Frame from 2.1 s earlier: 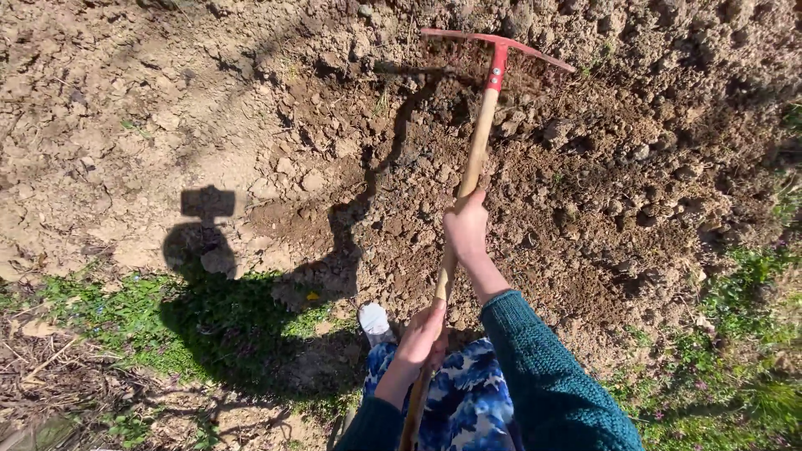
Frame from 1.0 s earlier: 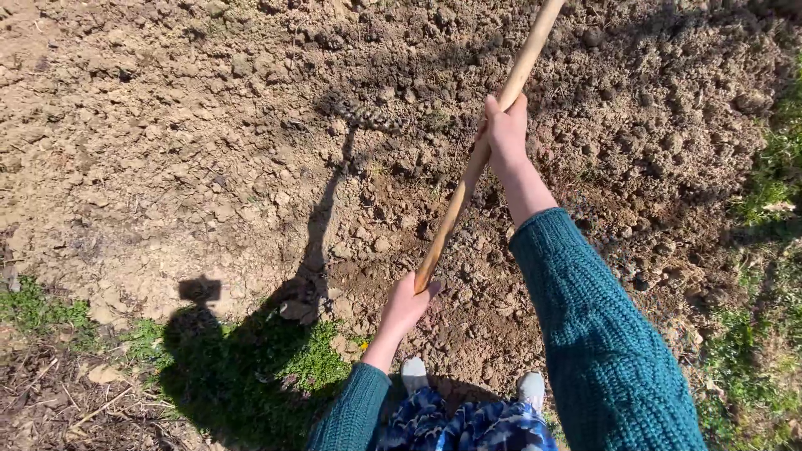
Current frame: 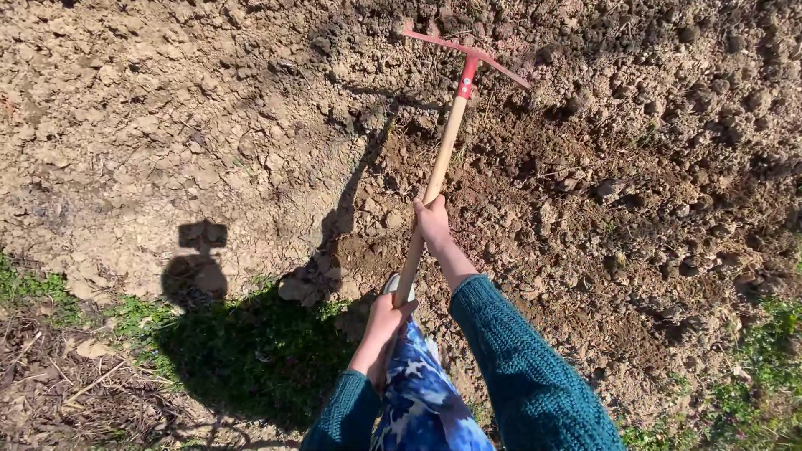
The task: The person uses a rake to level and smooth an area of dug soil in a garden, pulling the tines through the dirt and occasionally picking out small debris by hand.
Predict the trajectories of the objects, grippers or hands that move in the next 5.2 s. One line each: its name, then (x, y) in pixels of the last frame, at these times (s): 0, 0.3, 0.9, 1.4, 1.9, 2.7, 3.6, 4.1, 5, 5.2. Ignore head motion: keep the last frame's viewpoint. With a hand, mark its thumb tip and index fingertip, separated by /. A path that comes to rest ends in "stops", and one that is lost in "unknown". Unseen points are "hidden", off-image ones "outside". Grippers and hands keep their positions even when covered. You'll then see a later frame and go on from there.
red rake with wooden handle: (436, 183) (428, 182) (442, 167) (439, 174) (436, 179) outside (359, 181) (281, 239) (303, 286) (280, 265)
left hand: (418, 302)/(406, 312) (420, 274)/(415, 283) (426, 279)/(423, 287) (423, 289)/(419, 295) (424, 295)/(417, 303) (437, 184)/(427, 183) (234, 252)/(229, 244) (134, 277)/(137, 268) (170, 327)/(159, 320) (163, 296)/(148, 296)
right hand: (416, 201)/(422, 202) (414, 195)/(419, 197) (431, 187)/(440, 177) (428, 198)/(437, 185) (422, 190)/(435, 181) outside (325, 172)/(343, 177) (254, 225)/(264, 233) (275, 271)/(292, 272) (257, 250)/(270, 254)

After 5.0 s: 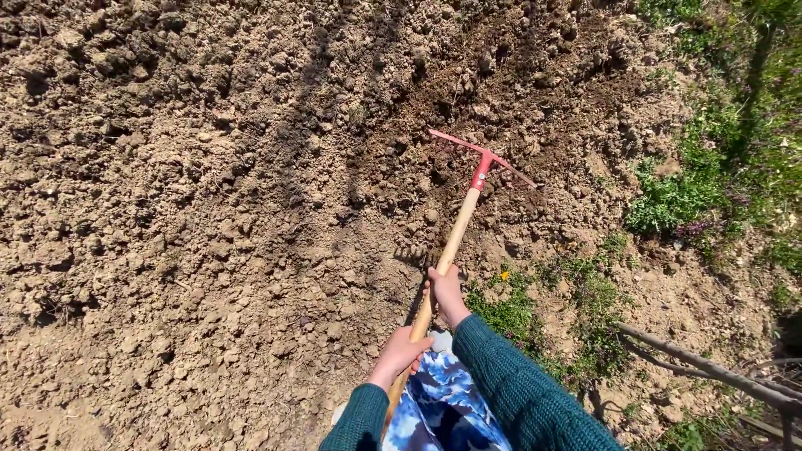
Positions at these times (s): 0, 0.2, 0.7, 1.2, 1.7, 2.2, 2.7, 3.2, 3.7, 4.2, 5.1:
red rake with wooden handle: (447, 256) (429, 264) (340, 308) (345, 328) (382, 305) (380, 315) (354, 346) (362, 314) (365, 303) (346, 328) (326, 296)
left hand: (432, 341)/(425, 344) (412, 335)/(407, 345) (309, 373)/(304, 385) (312, 371)/(313, 381) (344, 358)/(339, 370) (338, 376)/(328, 390) (301, 415)/(291, 428) (321, 375)/(314, 392) (333, 360)/(325, 376) (300, 397)/(297, 410) (301, 336)/(294, 351)
right hand: (430, 269)/(435, 264) (412, 274)/(418, 272) (325, 315)/(333, 312) (334, 330)/(338, 331) (371, 309)/(378, 311) (364, 326)/(382, 320) (336, 356)/(350, 351) (348, 322)/(361, 319) (349, 314)/(362, 311) (328, 341)/(339, 335) (313, 301)/(328, 298)

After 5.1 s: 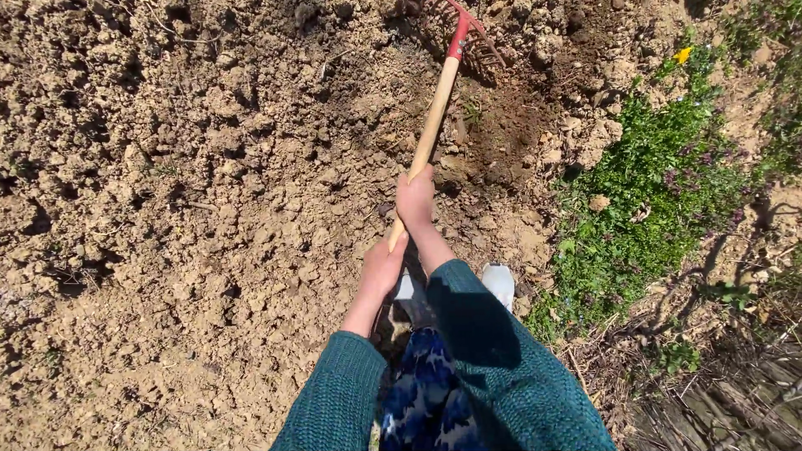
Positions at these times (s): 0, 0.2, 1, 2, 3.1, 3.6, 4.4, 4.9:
red rake with wooden handle: (419, 163) (418, 146) (414, 188) (463, 224) (413, 272) (326, 340) (307, 328) (279, 392)
left hand: (405, 232)/(399, 254) (395, 220)/(391, 240) (394, 277)/(393, 290) (449, 289)/(446, 304) (381, 343)/(377, 363) (295, 409)/(293, 429) (279, 424)/(273, 443) outside
right hand: (401, 177)/(420, 166) (399, 165)/(427, 153) (392, 221)/(410, 201) (443, 235)/(459, 227) (386, 297)/(406, 285) (301, 362)/(319, 347) (297, 351)/(321, 326) (251, 441)/(267, 424)

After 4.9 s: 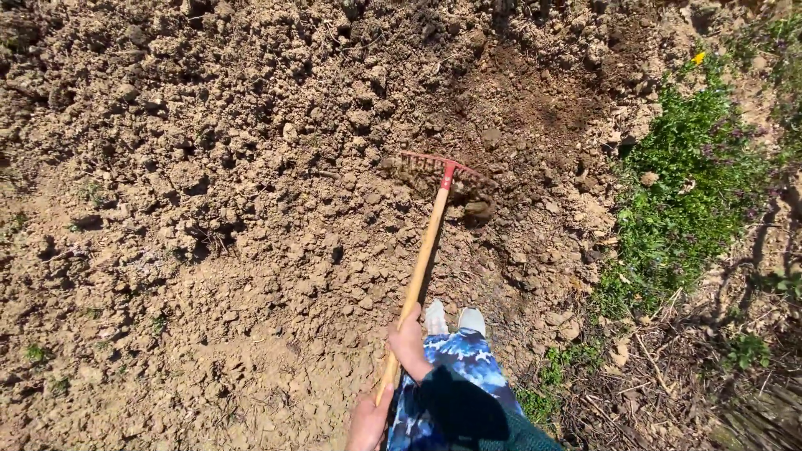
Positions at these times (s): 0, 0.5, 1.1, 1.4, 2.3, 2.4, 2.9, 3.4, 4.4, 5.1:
red rake with wooden handle: (416, 282) (482, 237) (448, 303) (443, 285) (427, 112) (423, 117) (428, 102) (417, 135) (439, 113) (427, 137)
left hand: (391, 387)/(392, 410) (466, 297)/(468, 311) (425, 389)/(423, 408) (424, 372)/(422, 389) (409, 170)/(407, 187) (408, 169)/(405, 184) (393, 182)/(392, 200) (381, 227)/(378, 244) (420, 161)/(420, 175) (402, 191)/(402, 206)
right hand: (393, 324)/(406, 310) (460, 256)/(473, 252) (425, 340)/(433, 332) (418, 320)/(430, 310) (414, 137)/(428, 128) (409, 141)/(422, 133) (415, 125)/(428, 115) (397, 155)/(415, 146) (423, 135)/(437, 124) (413, 160)/(426, 149)

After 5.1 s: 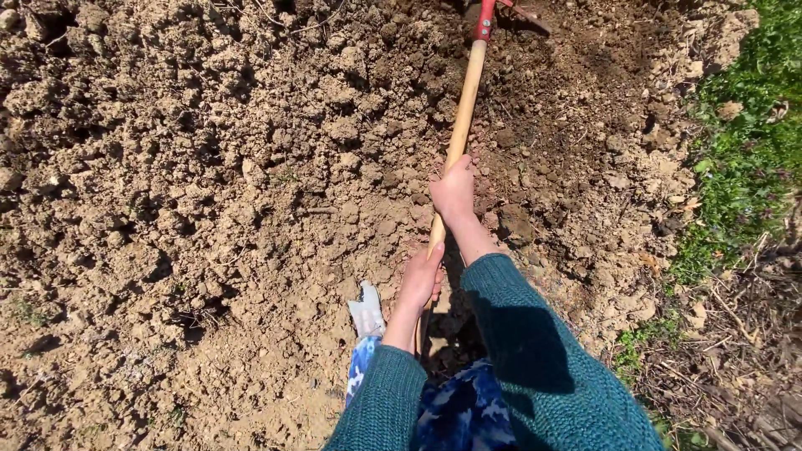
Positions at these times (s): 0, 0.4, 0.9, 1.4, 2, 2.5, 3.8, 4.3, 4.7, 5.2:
red rake with wooden handle: (455, 153) (465, 219) (525, 109) (520, 151) (547, 209) (608, 123) (537, 227) (474, 232) (460, 258) (465, 270)
left hand: (439, 241)/(442, 260) (450, 329)/(439, 354) (512, 180)/(516, 203) (509, 227)/(509, 246) (525, 300)/(523, 321) (588, 194)/(588, 216) (517, 325)/(512, 347) (462, 340)/(459, 359) (455, 361)/(448, 386) (456, 382)/(455, 408)
right hand: (439, 187)/(454, 167) (440, 257)/(454, 241) (507, 142)/(524, 114) (504, 184)/(520, 155) (524, 253)/(557, 210) (581, 164)/(611, 127) (512, 268)/(548, 227) (449, 281)/(483, 241) (445, 303)/(467, 268) (447, 321)/(474, 278)

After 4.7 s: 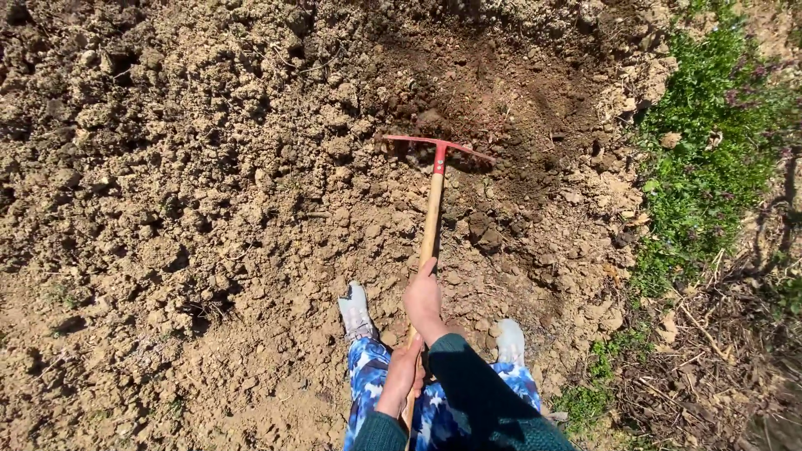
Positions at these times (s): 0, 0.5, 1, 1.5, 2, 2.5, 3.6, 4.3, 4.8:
red rake with wooden handle: (429, 248) (429, 254) (422, 239) (416, 251) (419, 270) (344, 209) (350, 80) (378, 75) (360, 69)
left hand: (421, 334)/(414, 356) (418, 347)/(416, 370) (412, 322)/(399, 348) (410, 333)/(408, 359) (411, 367)/(409, 393) (335, 312)/(333, 331) (340, 157)/(348, 183) (374, 188)/(372, 205) (349, 173)/(352, 195)
right hand: (415, 286)/(435, 258) (413, 297)/(437, 261) (402, 276)/(427, 244) (402, 285)/(422, 259) (402, 312)/(423, 282) (331, 243)/(347, 219) (340, 116)/(361, 87) (367, 94)/(382, 69) (357, 103)/(370, 79)

